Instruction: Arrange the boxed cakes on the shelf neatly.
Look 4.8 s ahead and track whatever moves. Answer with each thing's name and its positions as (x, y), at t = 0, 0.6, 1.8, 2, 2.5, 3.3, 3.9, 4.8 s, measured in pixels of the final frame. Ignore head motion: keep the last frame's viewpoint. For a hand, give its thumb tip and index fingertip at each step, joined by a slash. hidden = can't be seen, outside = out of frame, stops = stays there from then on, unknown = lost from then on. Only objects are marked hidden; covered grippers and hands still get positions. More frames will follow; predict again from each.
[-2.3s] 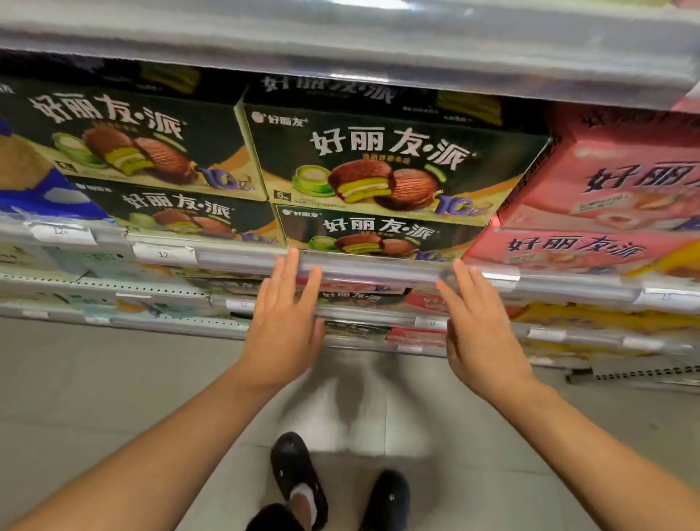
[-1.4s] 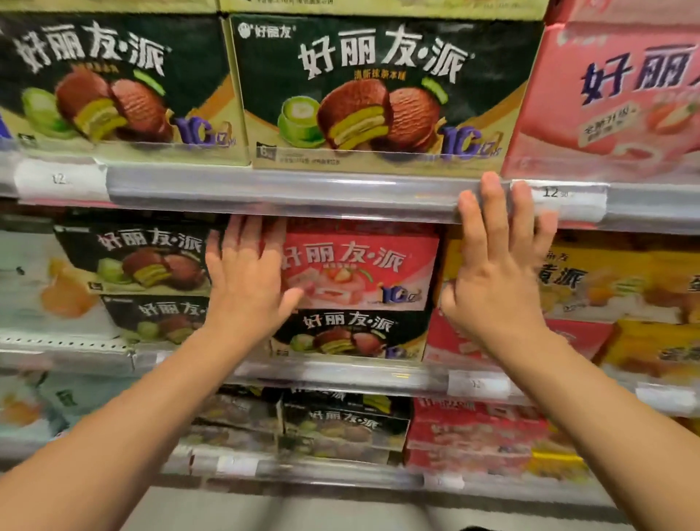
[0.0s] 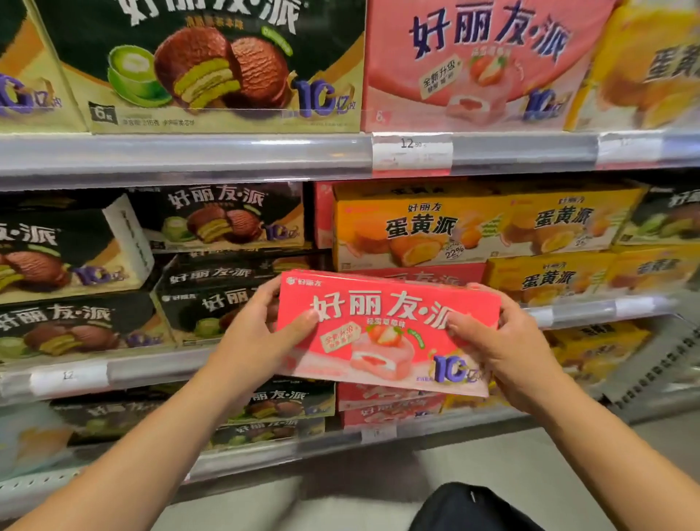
pink strawberry pie box: (387, 334) (476, 312) (469, 244) (411, 239) (405, 224) (425, 237) stops
yellow egg-yolk pie box: (416, 228) (416, 228) (289, 362) (299, 379) (330, 389) (493, 347) outside outside
green matcha pie box: (667, 214) (667, 214) (667, 214) (667, 214) (667, 214) (667, 214) (667, 214) (688, 216)
left hand: (318, 313)/(300, 279) (431, 285)/(402, 232) (241, 375)/(232, 326) (251, 391)/(239, 349) (280, 398)/(270, 359) (433, 342)/(424, 269) outside (675, 227)/(643, 222)
right hand: (446, 320)/(461, 290) (508, 327)/(497, 270) (516, 255)/(491, 192) (448, 257)/(441, 195) (440, 222)/(433, 184) (541, 354)/(498, 281) unknown

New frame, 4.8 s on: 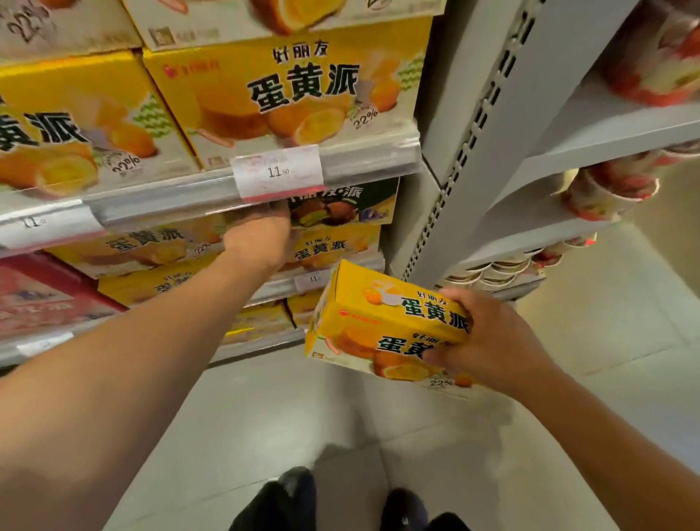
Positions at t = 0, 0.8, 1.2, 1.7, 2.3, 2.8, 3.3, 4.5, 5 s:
yellow egg-yolk pie box: (394, 332) (396, 317) (351, 277) (320, 202) (309, 216) (309, 216) (309, 216) (309, 216) hidden
green matcha pie box: (334, 205) (311, 264) (279, 349) (281, 349) (274, 354) (179, 453) outside outside outside
left hand: (294, 229)/(277, 218) (273, 291)/(245, 249) (251, 369)/(236, 331) (252, 368)/(233, 332) (239, 374)/(219, 339) (99, 518)/(71, 415) outside outside outside
right hand: (418, 363)/(425, 307) (422, 344)/(404, 285) (366, 297)/(358, 238) (330, 206)/(335, 181) (283, 276)/(251, 242) (254, 456)/(213, 316) outside/(134, 373) outside outside

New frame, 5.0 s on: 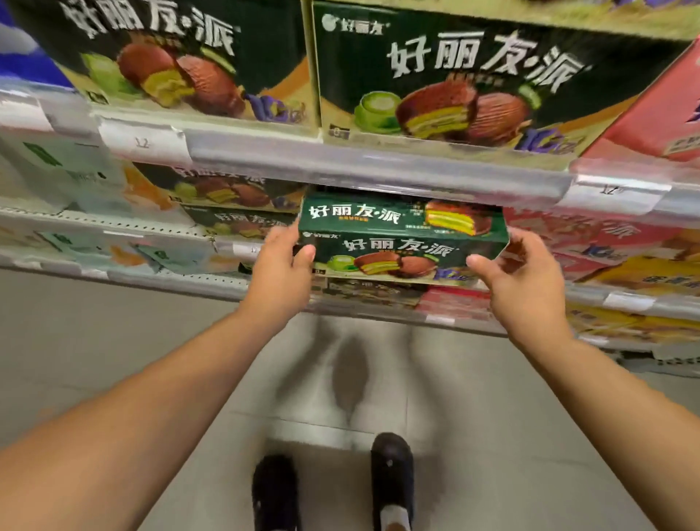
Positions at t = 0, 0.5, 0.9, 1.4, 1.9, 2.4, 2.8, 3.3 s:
green matcha pie box: (399, 239) (396, 218) (395, 208) (393, 205) (386, 206) (370, 205) (384, 206) (378, 206)
left hand: (307, 249)/(311, 232) (318, 197)/(311, 193) (329, 176)/(315, 194) (323, 178)/(308, 192) (279, 202)/(264, 174) (272, 184)/(274, 178) (281, 185)/(286, 178) (286, 186)/(282, 179)
right hand: (470, 257)/(491, 236) (465, 223)/(478, 220) (460, 208)/(465, 219) (462, 211)/(466, 224) (448, 214)/(453, 223) (389, 214)/(413, 218) (435, 208)/(435, 225) (413, 206)/(428, 230)

